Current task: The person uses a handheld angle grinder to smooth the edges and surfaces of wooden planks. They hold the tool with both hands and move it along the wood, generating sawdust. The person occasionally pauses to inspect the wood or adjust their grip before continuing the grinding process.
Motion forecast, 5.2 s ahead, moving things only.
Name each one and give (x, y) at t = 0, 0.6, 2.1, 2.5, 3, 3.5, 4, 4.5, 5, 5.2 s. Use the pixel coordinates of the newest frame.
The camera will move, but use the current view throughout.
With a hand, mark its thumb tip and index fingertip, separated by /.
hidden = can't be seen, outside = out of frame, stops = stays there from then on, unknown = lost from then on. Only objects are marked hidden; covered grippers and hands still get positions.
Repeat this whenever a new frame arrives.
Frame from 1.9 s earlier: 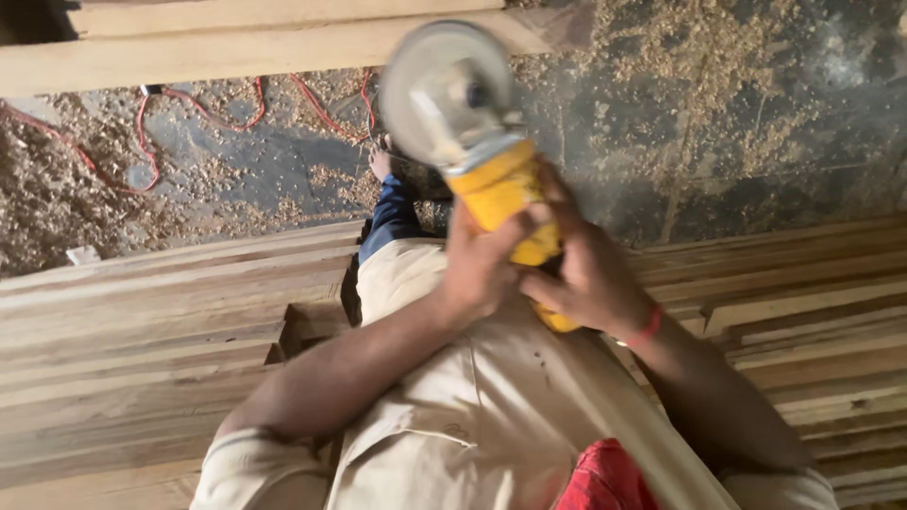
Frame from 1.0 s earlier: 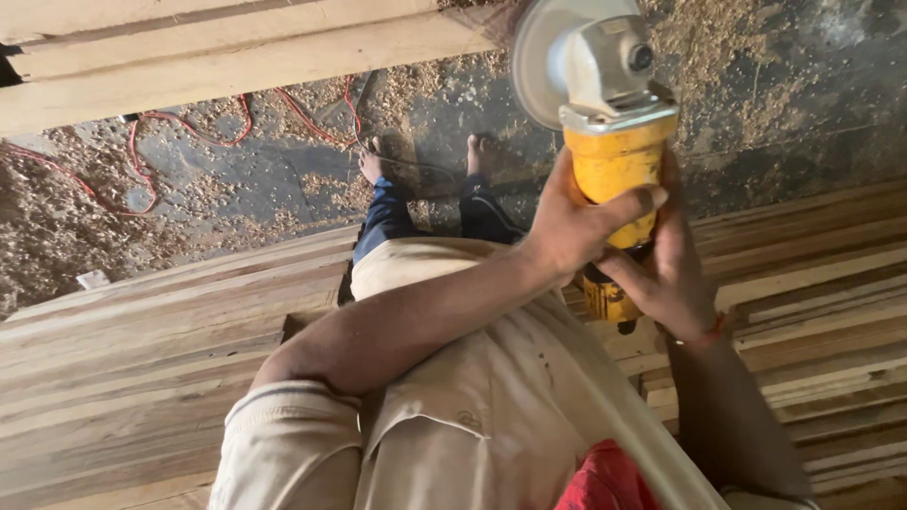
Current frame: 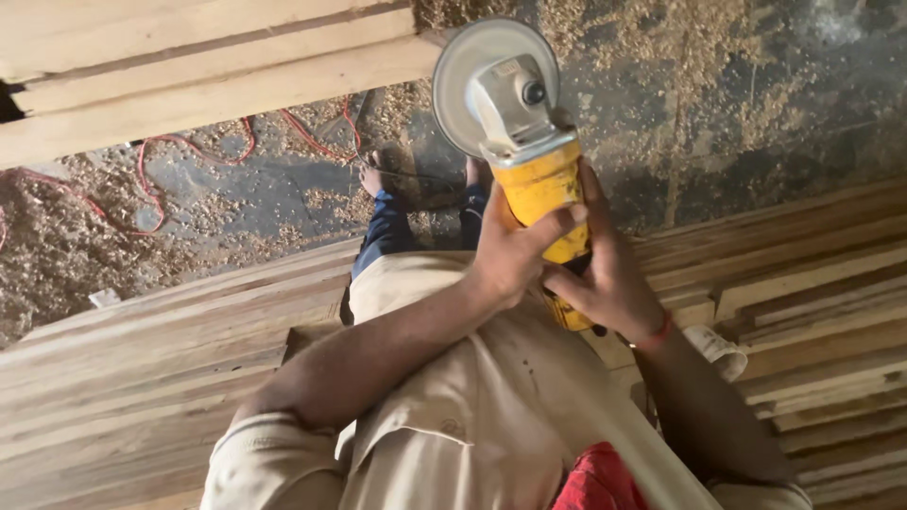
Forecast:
yellow angle grinder: (536, 170) (494, 180) (531, 177) (365, 205) (432, 190) (608, 166) (488, 200) (363, 225) (286, 219) (376, 201)
left hand: (568, 213)/(549, 163) (534, 219)/(513, 172) (570, 222)/(544, 168) (410, 243)/(401, 202) (475, 229)/(465, 184) (642, 213)/(610, 161) (529, 241)/(507, 189) (401, 259)/(385, 211) (331, 252)/(324, 212) (416, 238)/(409, 201)
right hand: (534, 266)/(575, 163) (499, 273)/(533, 169) (522, 275)/(567, 171) (393, 299)/(404, 194) (454, 282)/(474, 180) (581, 260)/(641, 170) (483, 293)/(519, 188) (376, 315)/(386, 211) (336, 310)/(325, 201) (405, 292)/(410, 187)

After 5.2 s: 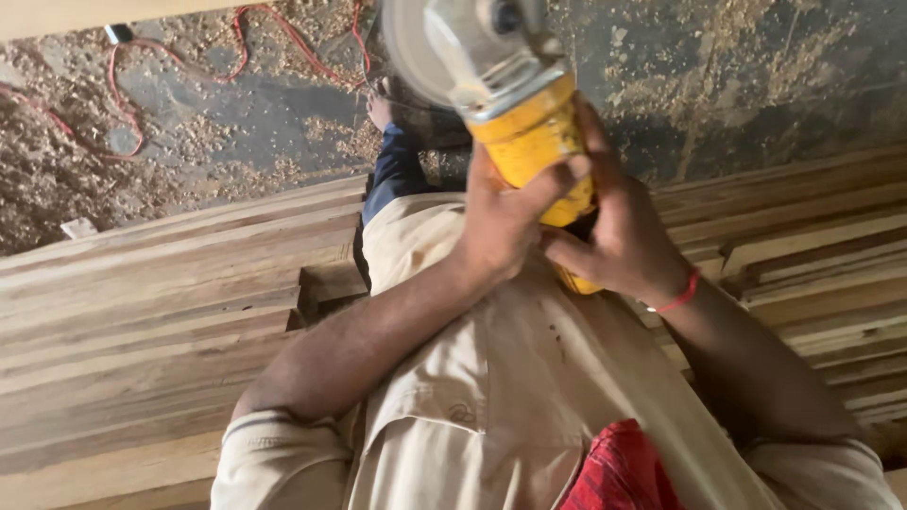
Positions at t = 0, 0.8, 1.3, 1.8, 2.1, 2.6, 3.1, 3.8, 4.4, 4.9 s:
yellow angle grinder: (523, 120) (655, 100) (573, 119) (679, 104) (581, 118) (562, 118) (699, 99) (494, 132) (686, 114) (579, 123)
left hand: (576, 166)/(562, 122) (692, 157)/(677, 105) (622, 166)/(614, 118) (715, 154)/(700, 108) (641, 165)/(634, 117) (613, 165)/(606, 117) (732, 150)/(714, 105) (544, 175)/(541, 132) (708, 170)/(680, 115) (615, 176)/(595, 123)
right hand: (535, 233)/(579, 101) (633, 209)/(710, 99) (582, 226)/(620, 109) (654, 214)/(726, 98) (593, 227)/(636, 114) (576, 227)/(613, 111) (670, 205)/(745, 97) (519, 234)/(551, 113) (646, 215)/(725, 115) (568, 230)/(626, 112)

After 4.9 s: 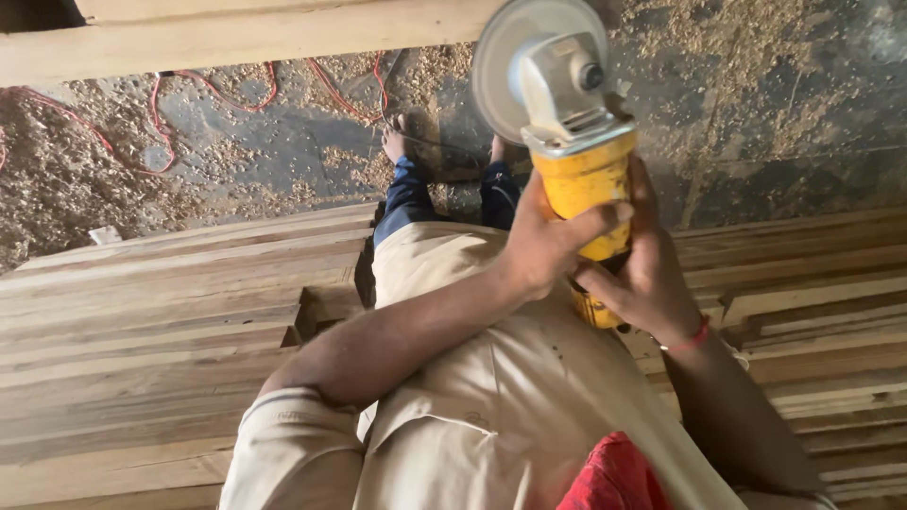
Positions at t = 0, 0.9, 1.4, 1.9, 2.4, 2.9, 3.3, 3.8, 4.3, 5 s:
yellow angle grinder: (584, 162) (429, 168) (754, 153) (630, 171) (318, 214) (105, 225) (417, 206) (691, 189) (606, 214) (389, 206)
left hand: (619, 214)/(602, 160) (481, 217)/(479, 165) (773, 209)/(741, 156) (667, 218)/(647, 172) (355, 249)/(356, 195) (180, 248)/(190, 202) (465, 255)/(462, 220) (720, 253)/(699, 192) (633, 266)/(620, 214) (442, 253)/(440, 204)
right hand: (572, 265)/(630, 153) (463, 271)/(484, 150) (707, 251)/(801, 162) (617, 270)/(668, 153) (372, 303)/(354, 184) (240, 298)/(142, 201) (441, 303)/(441, 207) (649, 301)/(720, 208) (581, 301)/(638, 218) (434, 300)/(435, 189)

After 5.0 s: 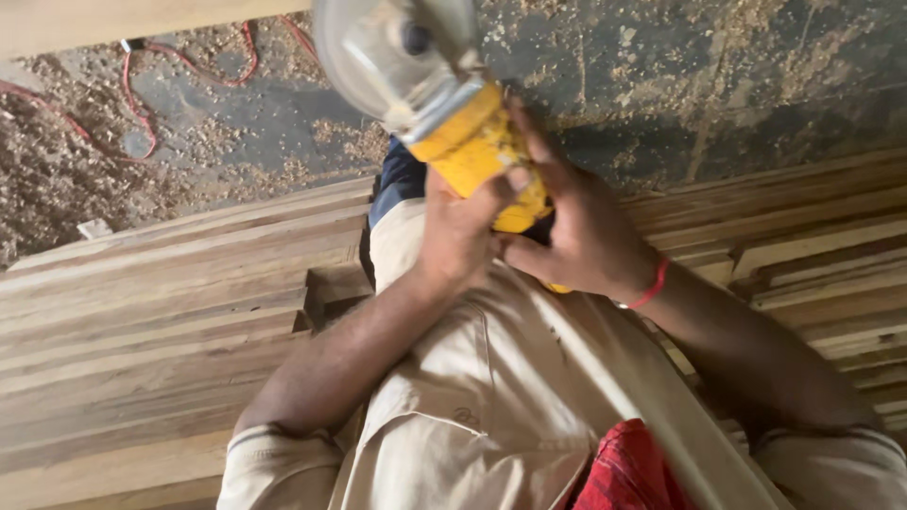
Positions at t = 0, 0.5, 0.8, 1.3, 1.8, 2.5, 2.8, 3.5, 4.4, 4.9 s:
yellow angle grinder: (456, 132) (713, 101) (749, 103) (509, 132) (731, 111) (596, 128) (468, 144) (677, 138) (547, 236) (414, 455)
pale grooved wooden beam with mortise: (156, 17) (156, 17) (156, 17) (156, 17) (156, 17) (156, 17) (156, 17) (156, 17) outside outside
left hand: (520, 182)/(511, 131) (750, 155)/(733, 100) (779, 155)/(745, 94) (577, 182)/(573, 127) (760, 168)/(731, 110) (641, 176)/(615, 118) (517, 188)/(500, 132) (711, 197)/(706, 141) (616, 247)/(559, 201) (447, 454)/(408, 419)
right hand: (497, 242)/(516, 107) (679, 208)/(773, 95) (703, 208)/(811, 99) (541, 240)/(581, 112) (683, 219)/(759, 116) (582, 233)/(643, 106) (493, 247)/(506, 121) (655, 246)/(703, 147) (807, 119)/outside (607, 99)/(588, 79)

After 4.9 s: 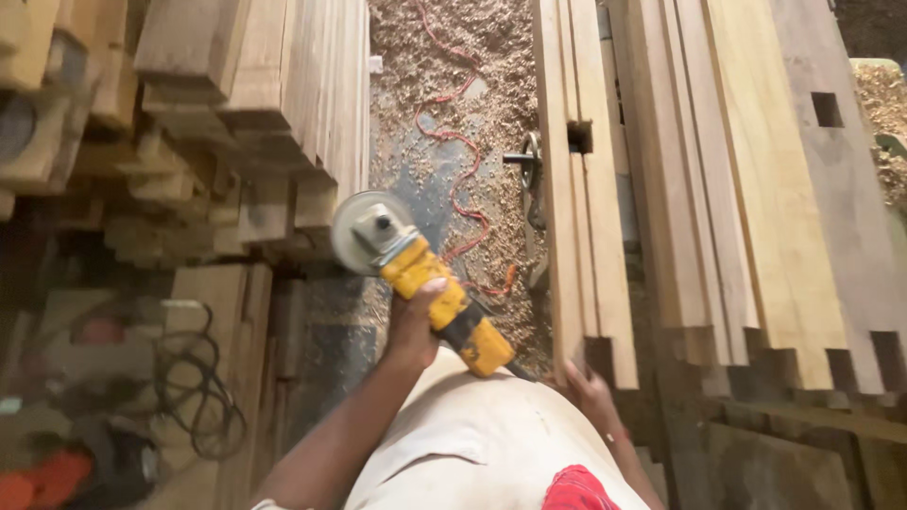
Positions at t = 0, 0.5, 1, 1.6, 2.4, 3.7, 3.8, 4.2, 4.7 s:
yellow angle grinder: (411, 266) (356, 275) (347, 253) (342, 259) stops
pale grooved wooden beam with mortise: (582, 177) (575, 109) (635, 73) (644, 32) (641, 40) (647, 39) stops
left hand: (442, 286)/(436, 264) (393, 283)/(389, 267) (388, 260)/(380, 241) (383, 267)/(375, 249) stops
right hand: (571, 364)/(561, 361) (564, 282)/(545, 284) (722, 109)/(624, 112) (754, 23)/(629, 41) (747, 37)/(624, 53) (752, 37)/(629, 52) (753, 33)/(629, 50) (754, 26)/(630, 44) (759, 29)/(635, 45)

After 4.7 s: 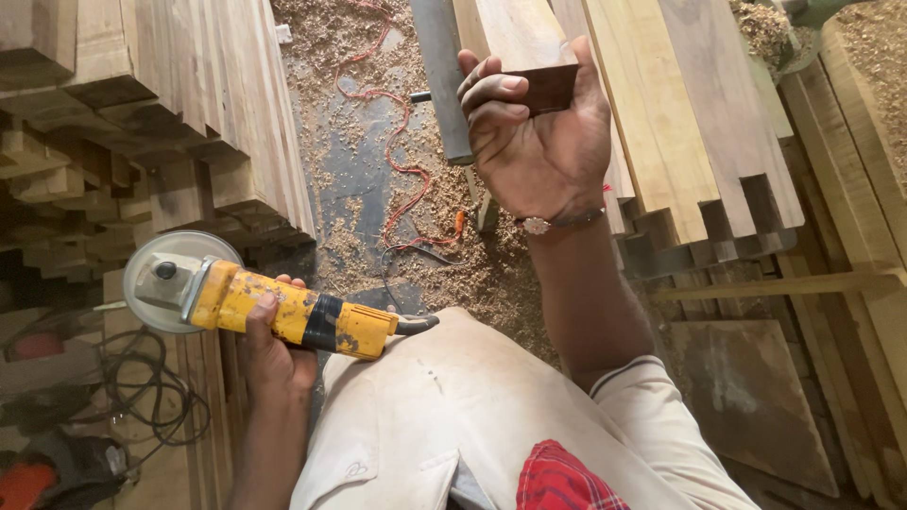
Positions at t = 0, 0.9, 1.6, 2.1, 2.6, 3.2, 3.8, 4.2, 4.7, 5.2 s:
yellow angle grinder: (225, 297) (231, 287) (365, 275) (329, 279) (397, 279) (504, 260) (552, 418) (584, 445) (578, 415) (581, 425)
pale grooved wooden beam with mortise: (514, 31) (466, 177) (566, 255) stops
left hand: (273, 299)/(263, 278) (270, 298)/(282, 281) (382, 301)/(388, 281) (358, 299)/(365, 286) (431, 297)/(426, 274) (522, 294)/(531, 274) (565, 452)/(568, 424) (584, 485)/(579, 454) (578, 450)/(578, 425) (583, 460)/(581, 435)
right hand: (591, 33)/(473, 56) (495, 315)/(484, 311) (539, 447)/(544, 449) (464, 385)/(520, 317) (510, 387)/(507, 335) (493, 400)/(525, 358) (506, 459)/(577, 438) (544, 474)/(602, 462) (539, 447)/(599, 432) (542, 456)/(604, 444)

